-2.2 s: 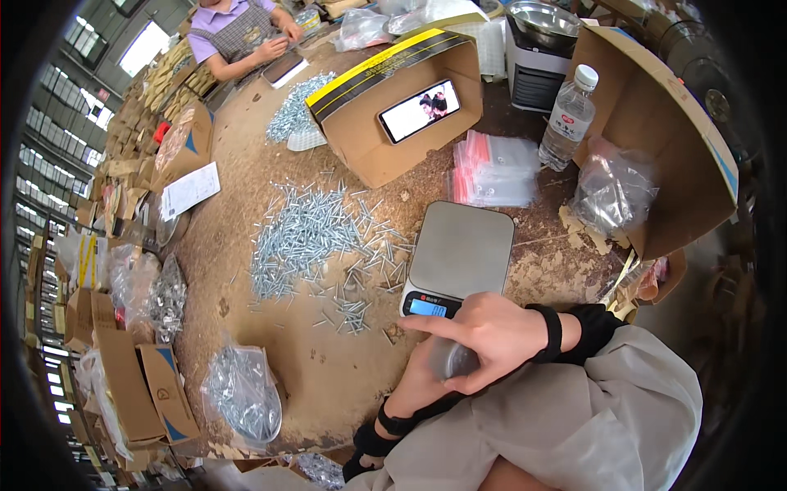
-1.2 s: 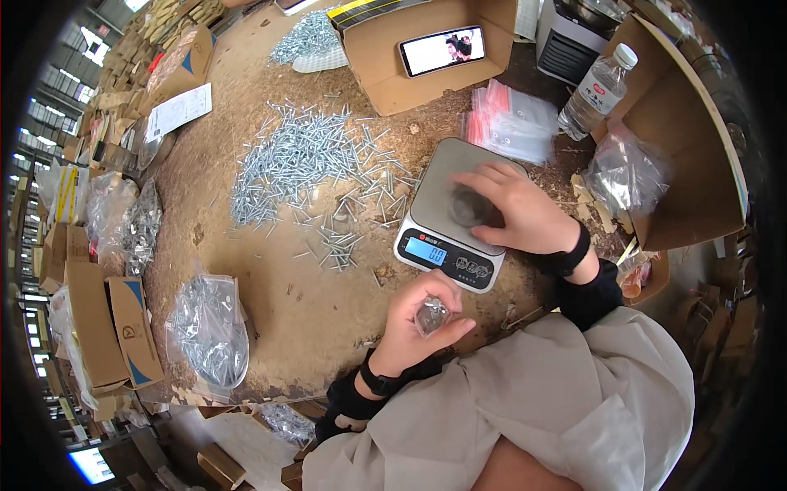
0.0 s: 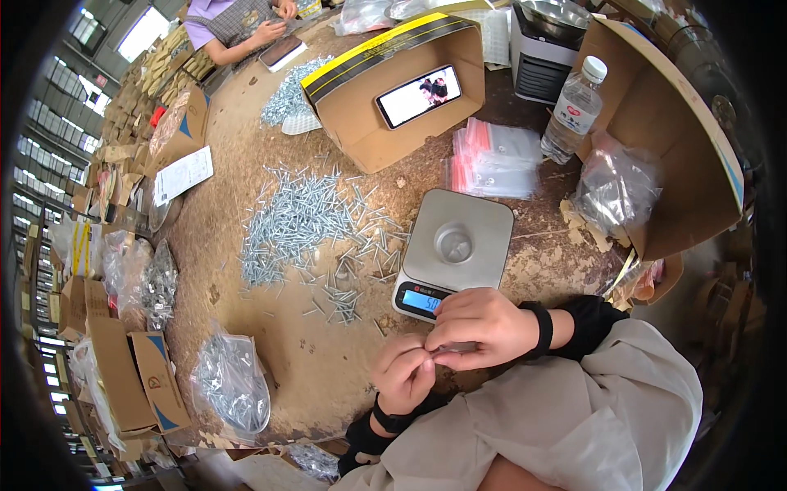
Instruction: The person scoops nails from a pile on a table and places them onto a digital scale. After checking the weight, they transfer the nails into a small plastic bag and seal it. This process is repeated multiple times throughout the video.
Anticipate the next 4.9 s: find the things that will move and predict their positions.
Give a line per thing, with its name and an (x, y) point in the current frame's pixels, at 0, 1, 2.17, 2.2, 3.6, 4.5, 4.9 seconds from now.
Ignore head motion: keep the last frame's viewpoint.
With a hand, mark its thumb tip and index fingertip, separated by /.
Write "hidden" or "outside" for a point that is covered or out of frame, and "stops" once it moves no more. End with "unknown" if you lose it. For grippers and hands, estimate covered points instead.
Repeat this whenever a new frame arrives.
small clear plastic cup: (454, 243) (454, 243) (454, 243) (454, 243) (437, 269) (412, 261) (435, 259)
small clear zip bag: (440, 352) (348, 350) hidden hidden hidden hidden hidden
handful of silver nails: hidden hidden hidden hidden hidden (401, 264) (436, 257)
left hand: (431, 354)/(426, 352) (313, 353)/(319, 352) (325, 235)/(291, 201) (326, 234)/(292, 199) (342, 268)/(323, 251) (365, 272)/(350, 257) (390, 258)/(380, 246)
right hand: (437, 359)/(437, 347) (470, 334)/(483, 325) (458, 272)/(449, 200) (456, 273)/(446, 201) (443, 297)/(421, 230) (424, 282)/(402, 243) (498, 177)/(484, 141)

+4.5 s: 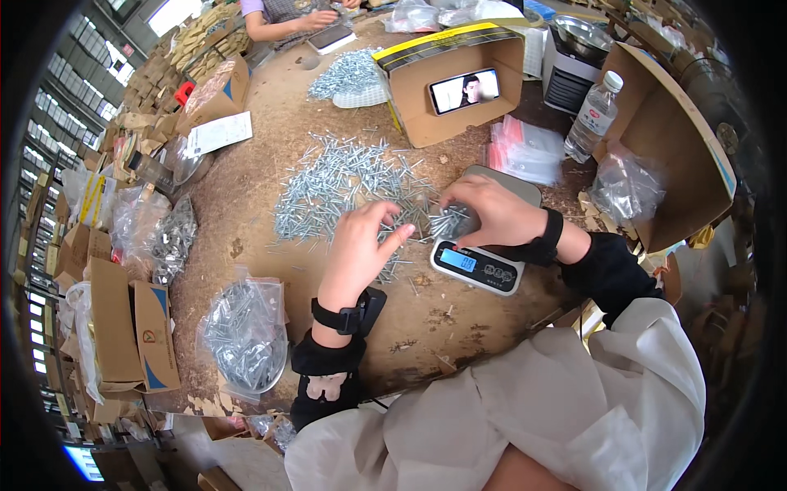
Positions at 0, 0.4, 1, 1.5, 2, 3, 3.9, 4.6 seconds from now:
small clear plastic cup: (453, 222) (472, 224) stops
handful of silver nails: (443, 223) (474, 222) stops
left hand: (409, 227)/(396, 213) (434, 216)/(425, 206) (473, 220)/(470, 208) (476, 215)/(469, 211) (342, 225)/(336, 226) (402, 294)/(407, 288) (417, 231)/(416, 228) (479, 286)/(466, 276)
right hand: (461, 244)/(446, 204) (529, 164)/(518, 134) (530, 169)/(535, 159) (527, 169)/(532, 158) (528, 166)/(529, 155) (526, 166)/(534, 162) (527, 164)/(538, 161) (487, 262)/(491, 246)

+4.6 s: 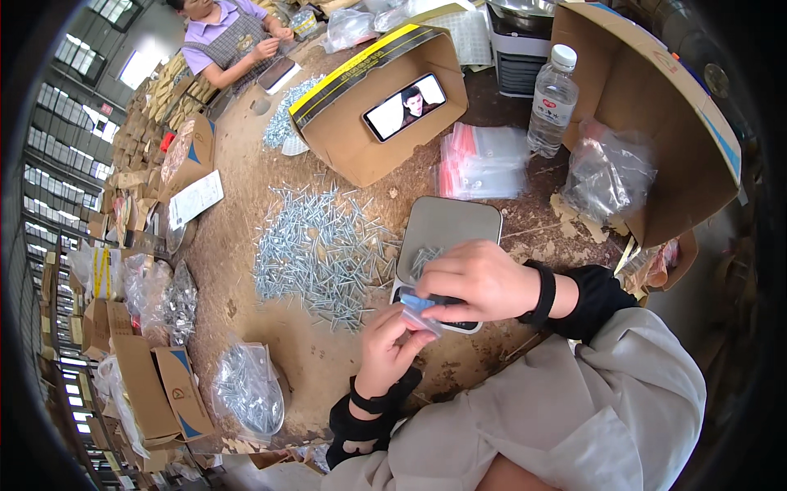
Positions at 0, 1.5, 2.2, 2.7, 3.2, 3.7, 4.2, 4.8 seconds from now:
small clear plastic cup: (425, 261) (429, 259) (443, 330) (442, 252) (443, 245) stops
small clear zip bag: (419, 314) (378, 321) (430, 332) (430, 342) (421, 347) (429, 325) (420, 327) (418, 329)
handful of silver nails: (425, 260) (429, 259) (425, 332) (431, 344) hidden hidden hidden hidden
left hand: (436, 332)/(421, 324) (411, 317)/(384, 291) (478, 349)/(457, 294) (465, 348)/(446, 333) (448, 352)/(419, 292) (426, 335)/(421, 329) (405, 339)/(408, 333) (421, 340)/(415, 343)
right hand: (433, 315)/(434, 298) (441, 279)/(408, 219) (446, 363)/(398, 297) (448, 278)/(422, 230) (441, 345)/(426, 328) (443, 332)/(449, 315) (442, 342)/(431, 333) (433, 347)/(439, 337)

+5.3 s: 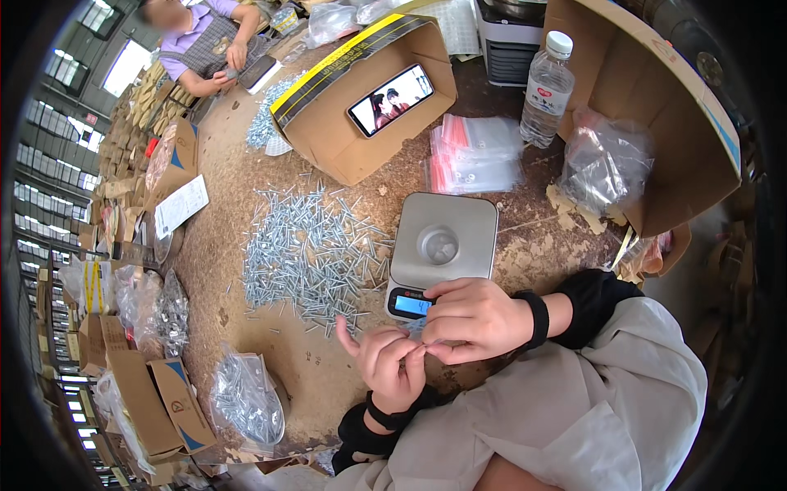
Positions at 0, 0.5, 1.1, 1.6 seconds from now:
small clear zip bag: (416, 330) (401, 334) (247, 385) (246, 396)
left hand: (422, 341)/(415, 345) (373, 343)/(371, 350) (243, 391)/(241, 392) (311, 358)/(300, 342)
right hand: (431, 349)/(436, 337) (438, 344)/(444, 336) (434, 321)/(442, 314) (439, 285)/(409, 237)

